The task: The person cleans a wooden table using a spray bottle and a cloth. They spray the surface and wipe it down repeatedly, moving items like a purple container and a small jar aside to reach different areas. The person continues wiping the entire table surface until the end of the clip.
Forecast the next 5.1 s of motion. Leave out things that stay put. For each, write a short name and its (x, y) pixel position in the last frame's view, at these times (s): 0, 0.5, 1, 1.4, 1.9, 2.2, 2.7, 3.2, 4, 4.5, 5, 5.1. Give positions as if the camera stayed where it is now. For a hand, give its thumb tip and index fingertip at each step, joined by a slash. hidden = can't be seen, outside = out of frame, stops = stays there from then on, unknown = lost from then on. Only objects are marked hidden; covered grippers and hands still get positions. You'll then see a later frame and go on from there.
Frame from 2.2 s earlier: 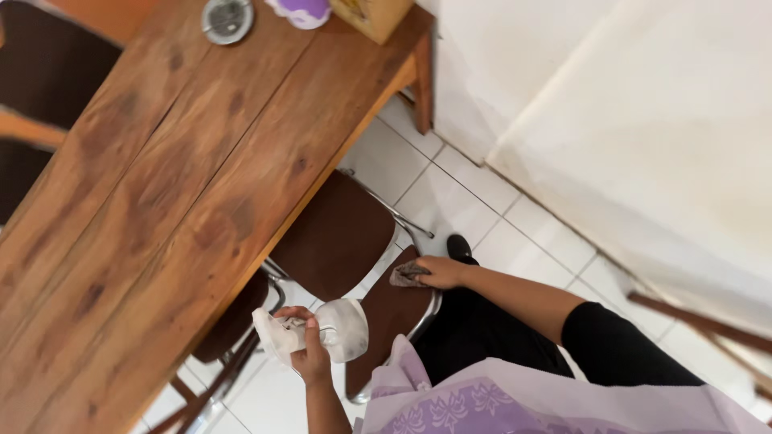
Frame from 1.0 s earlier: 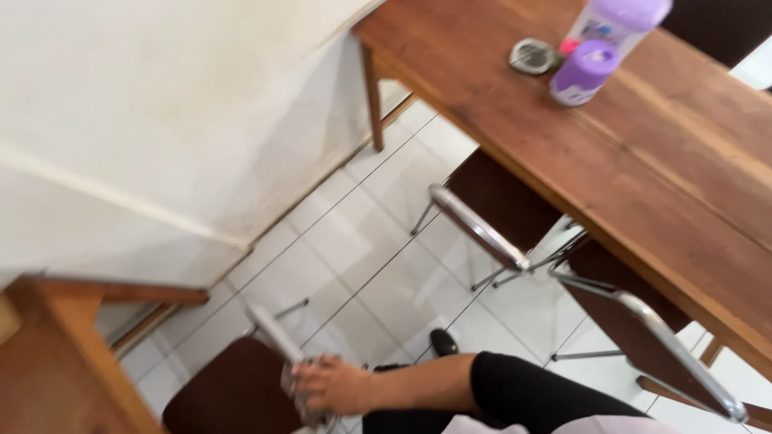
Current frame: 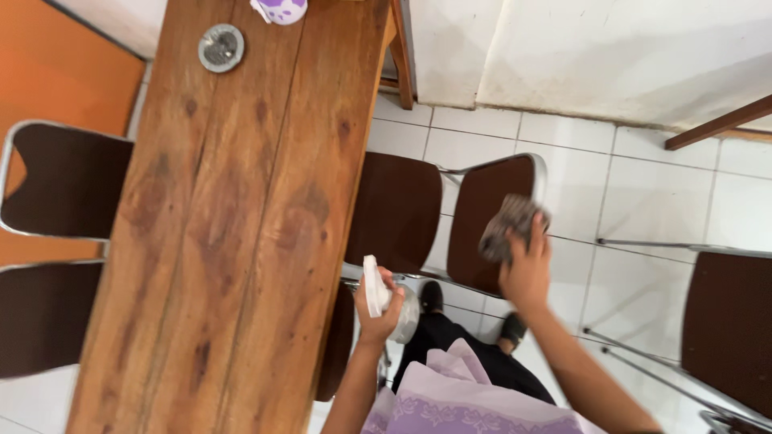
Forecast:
clear spray bottle with white trigger: (391, 304) (398, 336) (389, 330) (376, 326) (393, 274) (456, 220) (691, 142) outside outside outside outside outside
brown checked cloth: (511, 227) (522, 249) (501, 236) (449, 211) (425, 205) (497, 220) outside outside outside outside outside outside
brown chair with chrome frame: (446, 219) (444, 222) (432, 213) (403, 191) (406, 178) (428, 163) hidden hidden hidden hidden hidden hidden
left hand: (400, 290)/(389, 275) (404, 319)/(392, 308) (394, 313)/(382, 301) (384, 311)/(370, 298) (403, 264)/(391, 244) (470, 212)/(468, 183) (705, 166)/(711, 146) outside outside outside outside outside
right hand: (510, 260)/(508, 232) (503, 266)/(506, 260) (485, 254)/(489, 242) (435, 228)/(445, 212) (427, 229)/(421, 196) (497, 236)/(498, 208) outside outside outside outside outside outside

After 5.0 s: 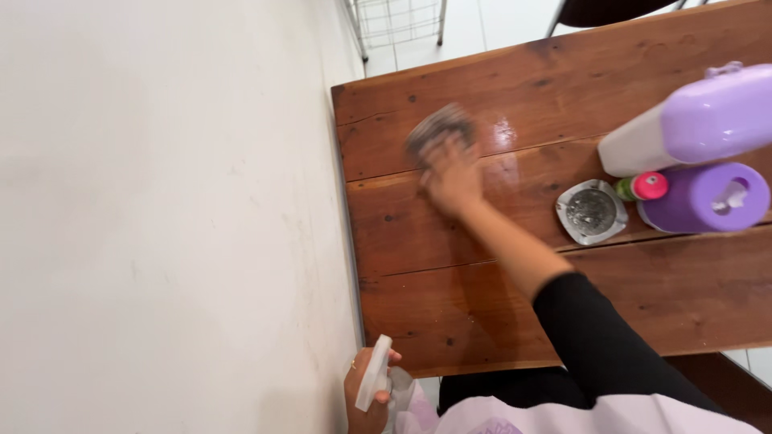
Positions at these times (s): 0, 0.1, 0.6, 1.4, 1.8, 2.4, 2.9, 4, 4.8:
clear spray bottle with white trigger: (386, 383) (384, 377) (379, 341) (375, 355) (364, 349) (371, 398) outside (403, 356) (383, 315)
brown checked cloth: (439, 135) (386, 220) (484, 82) (523, 71) (452, 215) (382, 232) (392, 331) (427, 271) (540, 103)
left hand: (383, 389)/(389, 352) (383, 383)/(389, 347) (375, 344)/(381, 314) (367, 359)/(366, 324) (354, 362)/(354, 317) (361, 416)/(370, 357) outside/(373, 412) (387, 348)/(394, 314) (369, 308)/(369, 276)
right hand: (425, 195)/(423, 167) (402, 269)/(389, 243) (460, 117)/(478, 86) (496, 102)/(516, 75) (456, 238)/(456, 217) (386, 262)/(378, 235) (398, 351)/(388, 323) (412, 297)/(407, 268) (501, 120)/(523, 97)

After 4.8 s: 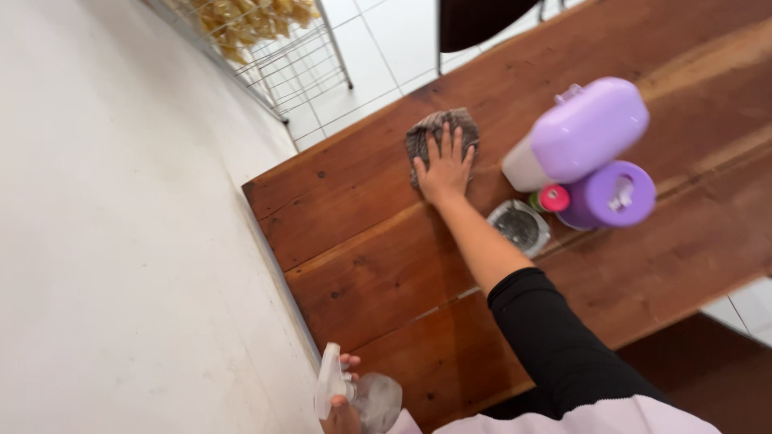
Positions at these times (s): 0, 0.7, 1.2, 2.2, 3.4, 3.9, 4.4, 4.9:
clear spray bottle with white trigger: (357, 395) (411, 406) (444, 389) (429, 390) outside outside (420, 387) (406, 382)
brown checked cloth: (442, 142) (495, 297) (592, 316) (709, 236) (592, 311) (592, 311) (505, 276) (425, 123)
square metal ashtray: (519, 229) (519, 229) (519, 229) (519, 229) (468, 251) (424, 295) stops
left hand: (338, 399)/(336, 354) (386, 406)/(394, 341) (436, 375)/(435, 317) (423, 385)/(392, 340) outside/(372, 419) outside/(373, 401) (408, 390)/(389, 352) (398, 384)/(372, 348)
right hand: (416, 161)/(429, 134) (472, 313)/(475, 283) (536, 317)/(556, 293) (660, 231)/(686, 210) (446, 268)/(480, 231) (448, 307)/(468, 271) (486, 285)/(483, 254) (404, 133)/(405, 101)

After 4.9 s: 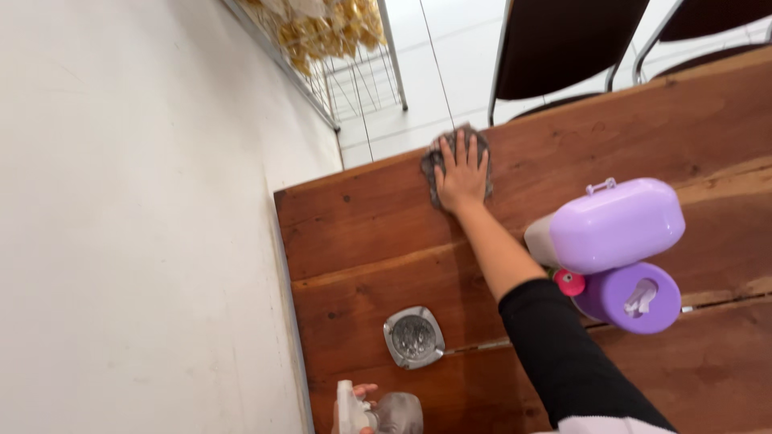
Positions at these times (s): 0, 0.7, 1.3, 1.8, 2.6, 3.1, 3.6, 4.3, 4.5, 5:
clear spray bottle with white trigger: (380, 412) outside outside outside outside (361, 430) (372, 415) outside outside outside
brown checked cloth: (456, 165) (490, 277) (583, 385) (484, 389) (569, 382) (496, 321) (482, 166) (477, 313) (574, 343) (485, 403)
left hand: (371, 413)/(356, 369) outside/(358, 390) outside/(323, 425) outside/(312, 410) outside/(311, 396) outside/(340, 377) (344, 417)/(340, 376) outside/(317, 398) outside/(331, 403) outside/(343, 414)
right hand: (436, 168)/(443, 138) (467, 274)/(482, 244) (553, 374)/(576, 345) (470, 396)/(476, 359) (541, 375)/(584, 348) (475, 330)/(500, 299) (462, 174)/(491, 147) (465, 323)/(481, 290) (550, 347)/(576, 324) (474, 408)/(493, 375)

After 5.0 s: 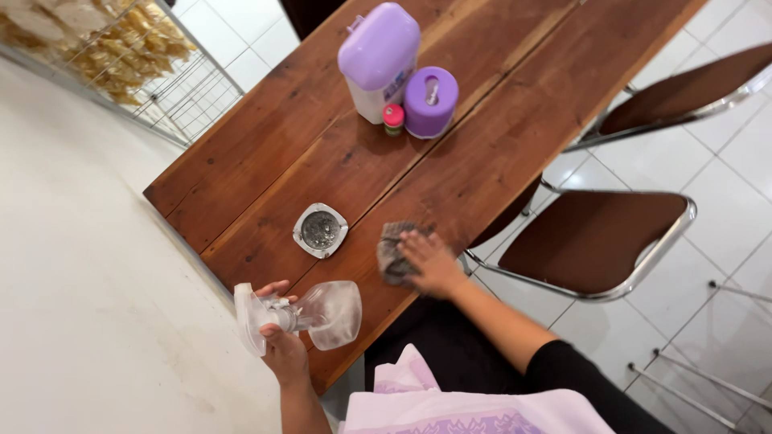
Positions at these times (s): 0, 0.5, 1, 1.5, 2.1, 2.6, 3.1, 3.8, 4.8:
clear spray bottle with white trigger: (303, 316) (317, 285) (331, 225) (352, 219) (330, 282) (323, 295) (343, 332) (362, 288) (352, 382)
brown checked cloth: (405, 252) (393, 219) (528, 95) (451, 201) (399, 211) (420, 187) (308, 121) (466, 153) (404, 225)
left hand: (265, 332)/(267, 288) (282, 290)/(280, 261) (303, 227)/(296, 208) (324, 214)/(321, 199) (299, 287)/(294, 260) (296, 304)/(288, 284) (319, 351)/(281, 335) (339, 299)/(327, 272) (328, 399)/(312, 361)
right hand: (411, 272)/(408, 237) (387, 245)/(389, 209) (517, 119)/(532, 94) (448, 224)/(452, 192) (399, 235)/(402, 201) (412, 212)/(413, 178) (309, 149)/(304, 115) (463, 173)/(459, 146) (393, 246)/(398, 211)

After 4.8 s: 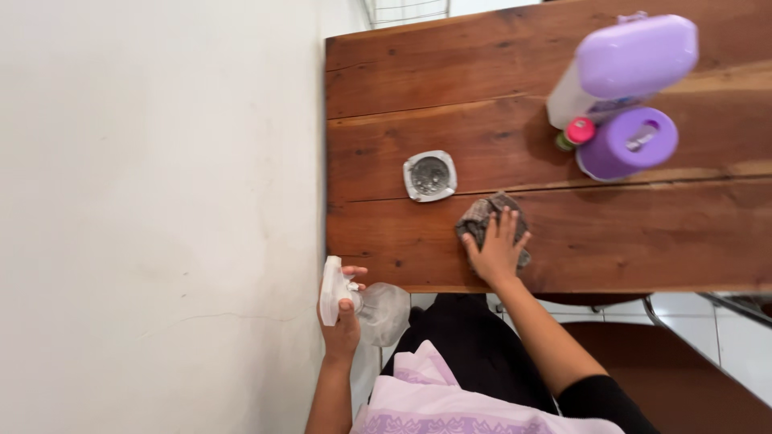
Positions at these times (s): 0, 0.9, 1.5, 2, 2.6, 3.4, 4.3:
clear spray bottle with white trigger: (365, 307) (368, 294) (387, 250) (375, 268) (363, 309) (461, 397) outside
brown checked cloth: (492, 229) (497, 228) (491, 202) (510, 126) (432, 239) (565, 213) (710, 223)
square metal ashtray: (429, 176) (433, 159) (444, 151) stops
left hand: (344, 303)/(348, 267) (342, 291)/(345, 266) (366, 245)/(368, 227) (354, 267)/(355, 249) (335, 310)/(351, 274) (438, 415)/(432, 365) outside
right hand: (468, 237)/(497, 214) (409, 189)/(431, 136) (476, 216)/(485, 185) (495, 144)/(504, 115) (424, 267)/(426, 235) (562, 242)/(565, 212) (685, 242)/(697, 206)

